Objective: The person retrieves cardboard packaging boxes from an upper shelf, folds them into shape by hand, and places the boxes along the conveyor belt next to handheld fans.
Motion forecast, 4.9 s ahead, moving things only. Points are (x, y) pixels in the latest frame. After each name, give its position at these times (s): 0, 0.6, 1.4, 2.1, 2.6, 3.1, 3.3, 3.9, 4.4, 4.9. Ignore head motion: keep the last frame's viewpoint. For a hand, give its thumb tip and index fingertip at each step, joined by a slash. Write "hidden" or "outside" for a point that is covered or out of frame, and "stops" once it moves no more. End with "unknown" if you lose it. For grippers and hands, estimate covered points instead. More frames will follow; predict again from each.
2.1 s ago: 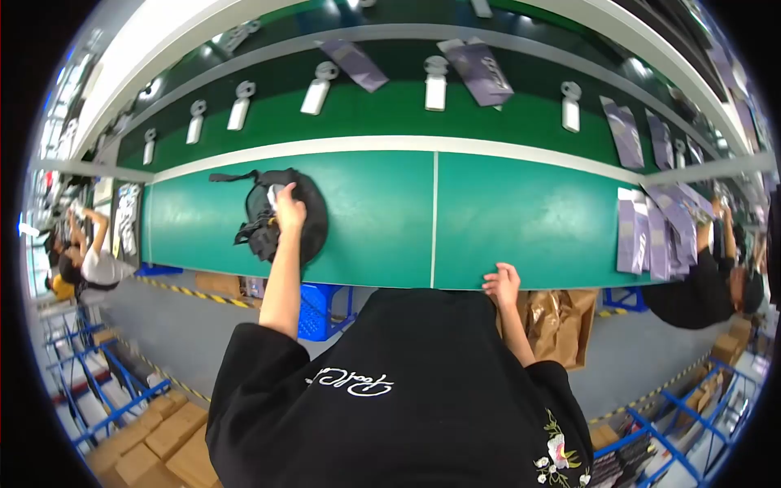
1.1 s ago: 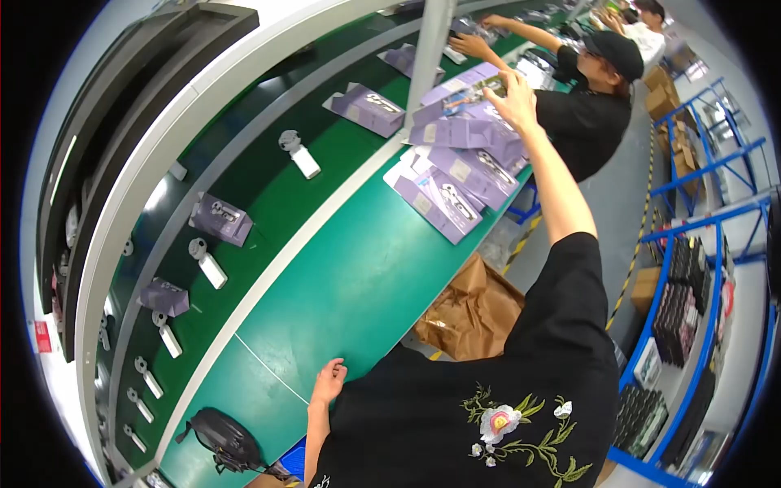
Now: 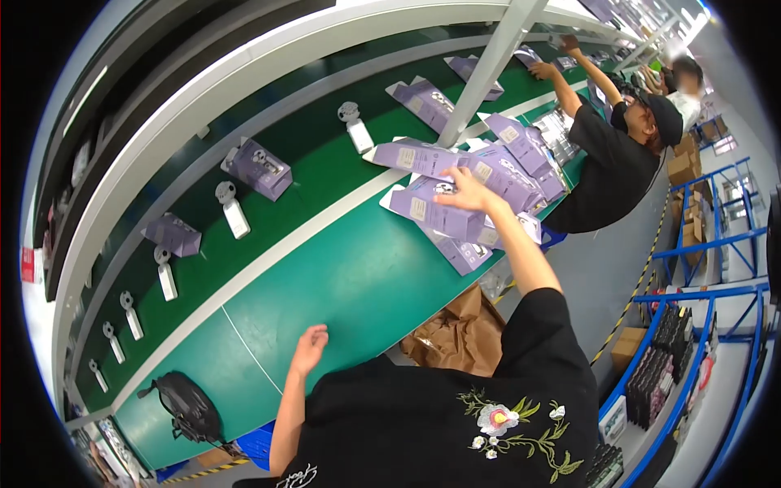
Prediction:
purple fan packaging box: (442, 210) (357, 303) (248, 344) (248, 344) (253, 375) (212, 410) stops
purple fan packaging box: hidden (471, 256) (309, 339) (274, 378) (275, 376) (284, 414) (283, 413) (279, 392) (221, 402) (221, 402)
purple fan packaging box: hidden hidden hidden (307, 345) (282, 360) (305, 392) (305, 389) (300, 371) (255, 365) (234, 390)
purple fan packaging box: hidden hidden hidden (310, 342) (298, 352) (251, 383) stops
purple fan packaging box: hidden hidden hidden (328, 315) (321, 321) (264, 361) stops
purple fan packaging box: (415, 157) (359, 214) (359, 214) (359, 214) (359, 214) (359, 214) (388, 229) (381, 318) (342, 331) (341, 339)
left hand: (326, 336)/(326, 329) (349, 316)/(318, 303) (333, 341)/(330, 321) (288, 357)/(272, 343) (255, 392)/(240, 385) (312, 398)/(285, 386) (320, 392)/(289, 378) (308, 379)/(282, 362) (276, 355)/(254, 344) (354, 355)/(345, 333)
right hand: (442, 199)/(451, 174) (488, 241)/(510, 221) (467, 224)/(489, 200) (359, 351)/(367, 309) (345, 352)/(343, 322) (355, 209)/(370, 174) (377, 238)/(369, 196) (393, 324)/(373, 306) (358, 304)/(364, 279) (498, 214)/(522, 189)

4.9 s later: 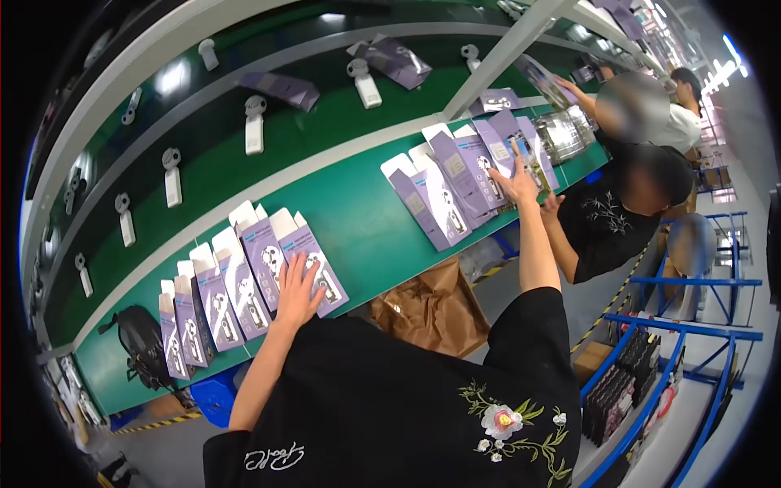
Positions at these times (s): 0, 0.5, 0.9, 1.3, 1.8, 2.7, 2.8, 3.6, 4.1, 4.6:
purple fan packaging box: (311, 266) (252, 290) stops
purple fan packaging box: (427, 201) (354, 256) (289, 279) (287, 276) (291, 274) (289, 277) (289, 276) (288, 274) (295, 278) (299, 297)
purple fan packaging box: (466, 171) (376, 230) (315, 243) (318, 238) (321, 243) (325, 245) (326, 245) (321, 243) (331, 250) (322, 238)
purple fan packaging box: (498, 152) (400, 192) (346, 213) (359, 239) stops
purple fan packaging box: hidden (477, 188) (477, 188) (477, 188) (465, 177) (394, 232) stops
purple fan packaging box: hidden hidden hidden hidden (495, 163) (442, 219) stops
purple fan packaging box: hidden hidden hidden hidden (500, 148) (459, 176) (444, 185) (307, 102) stops
purple fan packaging box: hidden hidden hidden hidden hidden (500, 148) (500, 148) (498, 135) (498, 153) (436, 208)
left hand: (322, 289)/(317, 262) (295, 309)/(284, 282) (310, 293)/(297, 265) (332, 276)/(329, 249) (334, 282)/(334, 257) (334, 281)/(328, 258) (334, 283)/(329, 261) (334, 275)/(330, 252) (338, 284)/(334, 261) (342, 290)/(334, 266)
right hand: (493, 172)/(520, 157) (393, 240)/(422, 201) (325, 276)/(344, 230) (358, 246)/(361, 224) (493, 162)/(497, 165) (452, 196)/(484, 185) (445, 205)/(474, 191) (497, 131)/(517, 129) (502, 185)/(527, 175) (438, 250)/(466, 226)

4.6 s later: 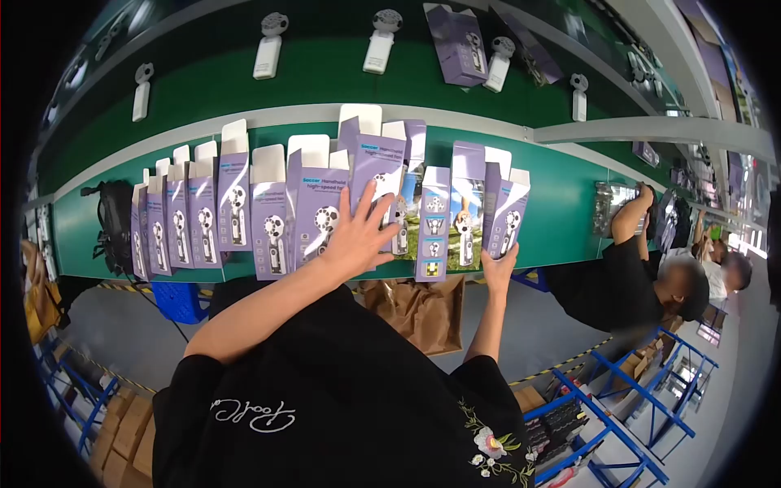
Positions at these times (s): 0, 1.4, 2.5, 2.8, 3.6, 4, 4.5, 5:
purple fan packaging box: (140, 232) (140, 232) (118, 256) (119, 268) (116, 268) (115, 262) (67, 256) hidden
purple fan packaging box: (373, 177) (368, 232) stops
purple fan packaging box: (449, 217) (148, 127) (167, 99) stops
purple fan packaging box: (458, 45) (365, 17) (379, 66) stops
purple fan packaging box: (506, 213) hidden (473, 190) (464, 191) (460, 185) (454, 178) (265, 158) (269, 132)
left hand: (388, 256)/(395, 227) (126, 199)/(112, 179) (132, 273)/(116, 270) (142, 293)/(120, 293) (136, 291)/(119, 288) (135, 286)/(117, 286) (81, 255)/(74, 255) (73, 227)/(67, 230)
right hand: (485, 251)/(520, 243) (361, 61)/(391, 42) (453, 229)/(476, 216) (450, 217)/(476, 216) (443, 217)/(464, 216) (447, 210)/(472, 205) (214, 198)/(235, 186) (250, 139)/(274, 122)

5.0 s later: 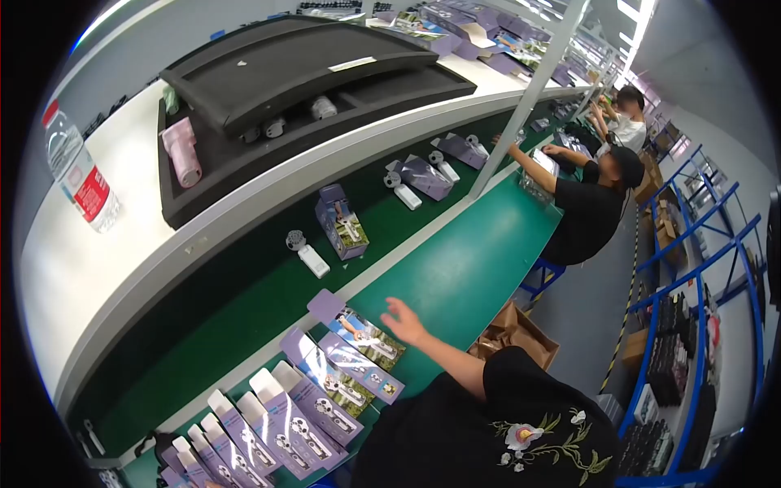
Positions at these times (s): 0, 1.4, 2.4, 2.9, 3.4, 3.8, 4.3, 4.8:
purple fan packaging box: hidden hidden (508, 20) (467, 353) (395, 415) outside (232, 483) hidden
purple fan packaging box: hidden hidden hidden (451, 297) (361, 345) (282, 452) (265, 475) hidden
left hand: (204, 480)/(195, 485) (410, 318)/(408, 310) (423, 277)/(423, 273) (422, 358)/(410, 328) (370, 483)/(349, 448) outside outside (266, 412)/(263, 404)
right hand: (386, 316)/(390, 300) (452, 34)/(459, 31) (578, 38)/(579, 30) (504, 284)/(501, 281) (436, 332)/(440, 327) (306, 413)/(305, 406) (276, 424)/(273, 420) (361, 315)/(356, 314)

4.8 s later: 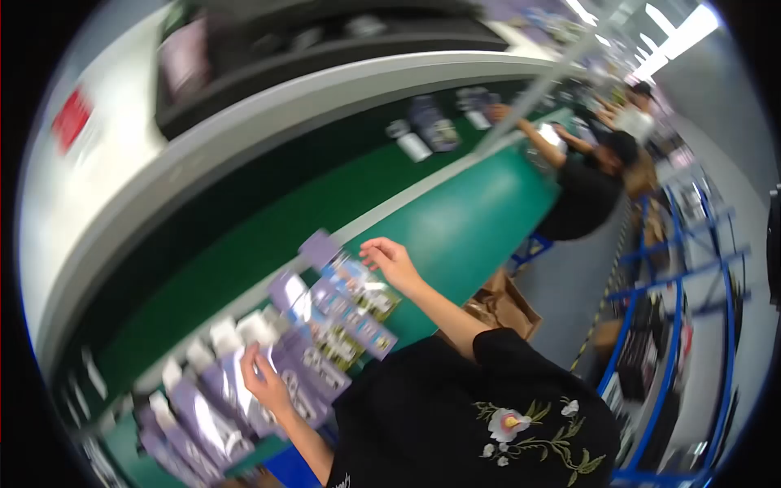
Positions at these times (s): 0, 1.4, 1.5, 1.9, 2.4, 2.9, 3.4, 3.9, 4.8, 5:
purple fan packaging box: hidden outside outside outside outside outside outside outside (430, 215) (368, 279)
left hand: (259, 366)/(256, 357) (411, 249)/(412, 246) (417, 251)/(418, 249) (424, 258)/(424, 255) (422, 259)/(421, 255) (420, 253)/(419, 251) (410, 258)/(410, 256) (442, 203)/(440, 202) (436, 271)/(380, 234) (384, 326)/(333, 296)
right hand: (376, 251)/(370, 248) outside outside outside outside outside outside outside outside outside/(476, 1)

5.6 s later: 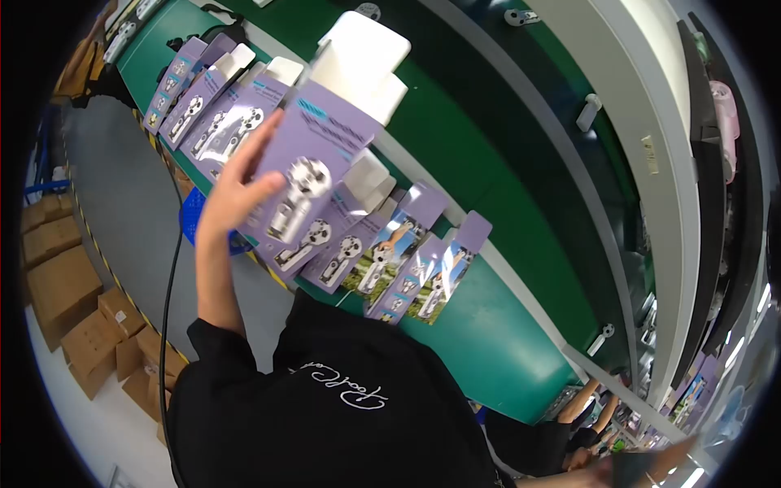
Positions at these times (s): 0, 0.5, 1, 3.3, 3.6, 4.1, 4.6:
purple fan packaging box: (317, 152) (191, 86) (198, 72) hidden hidden hidden hidden
purple fan packaging box: hidden (411, 226) (290, 115) hidden hidden hidden hidden
purple fan packaging box: hidden hidden hidden hidden (760, 196) hidden (698, 386)
left hand: (287, 180)/(282, 117) (173, 112)/(170, 85) (243, 129)/(251, 92) unknown
right hand: (646, 428)/(651, 412) (377, 309)/(396, 265) (263, 266)/(264, 229) unknown

